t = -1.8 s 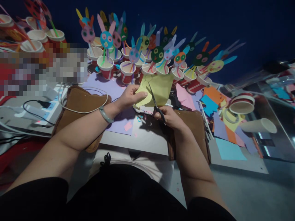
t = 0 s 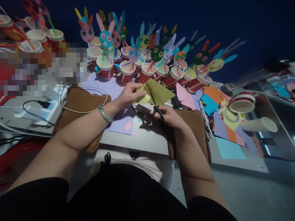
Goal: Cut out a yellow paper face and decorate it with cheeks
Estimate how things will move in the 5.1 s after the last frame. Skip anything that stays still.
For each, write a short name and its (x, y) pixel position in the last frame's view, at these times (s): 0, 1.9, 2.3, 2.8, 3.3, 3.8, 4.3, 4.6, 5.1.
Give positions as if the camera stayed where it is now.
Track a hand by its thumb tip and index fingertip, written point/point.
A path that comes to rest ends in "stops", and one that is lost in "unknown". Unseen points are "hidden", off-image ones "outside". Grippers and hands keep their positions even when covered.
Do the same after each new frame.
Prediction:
right hand: (151, 115)/(158, 117) (144, 111)/(151, 116) (144, 112)/(150, 117) (146, 112)/(151, 117) (146, 112)/(152, 116) (147, 112)/(151, 119) (148, 114)/(151, 118) (149, 113)/(150, 118) (149, 114)/(153, 119)

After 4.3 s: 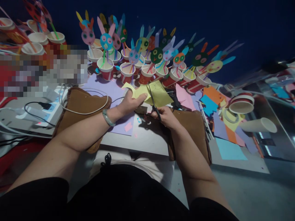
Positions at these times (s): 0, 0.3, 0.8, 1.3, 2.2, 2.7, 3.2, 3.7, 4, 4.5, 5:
yellow paper sheet: (153, 94) (153, 94) (152, 95) (153, 95) (153, 95) (142, 83) (145, 88) (147, 94) stops
right hand: (148, 115)/(151, 119) (149, 114)/(150, 119) (149, 115)/(153, 119) (150, 115)/(155, 119) (152, 116)/(154, 118) (152, 121)/(153, 121) (150, 116)/(154, 119) (151, 114)/(155, 119) stops

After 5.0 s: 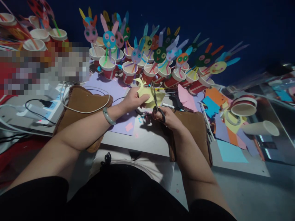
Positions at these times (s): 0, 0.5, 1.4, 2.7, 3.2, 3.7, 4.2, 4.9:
left hand: (153, 95)/(147, 98) (153, 95)/(146, 99) (150, 95)/(146, 99) (150, 95)/(146, 99) (152, 94)/(145, 99) (151, 92)/(146, 98) (151, 90)/(148, 96) (151, 94)/(147, 101)

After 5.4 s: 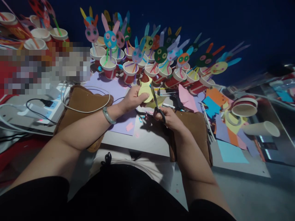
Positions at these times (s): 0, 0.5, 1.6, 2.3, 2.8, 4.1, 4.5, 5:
small round yellow paper cutout: hidden hidden (145, 85) (148, 91) stops
left hand: (152, 94)/(148, 100) (152, 94)/(148, 100) (151, 87)/(146, 86) (153, 93)/(148, 94) stops

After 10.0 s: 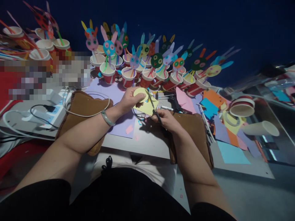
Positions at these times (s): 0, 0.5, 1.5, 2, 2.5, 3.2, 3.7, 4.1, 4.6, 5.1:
black-handled scissors: (153, 108) (153, 108) (162, 103) (154, 107) (158, 106) (155, 109) stops
left hand: (147, 95)/(144, 97) (149, 96)/(144, 98) (147, 93)/(146, 96) (144, 92)/(144, 97) (146, 95)/(144, 99) (145, 100)/(145, 101) (145, 100)/(143, 103) (145, 101)/(143, 103) (144, 101)/(147, 105) (144, 102)/(146, 105)
right hand: (149, 118)/(158, 120) (148, 117)/(157, 120) (153, 109)/(158, 115) (147, 112)/(159, 117) (149, 111)/(159, 116) (152, 118)/(155, 121) (152, 117)/(155, 121) (151, 119)/(155, 122) stops

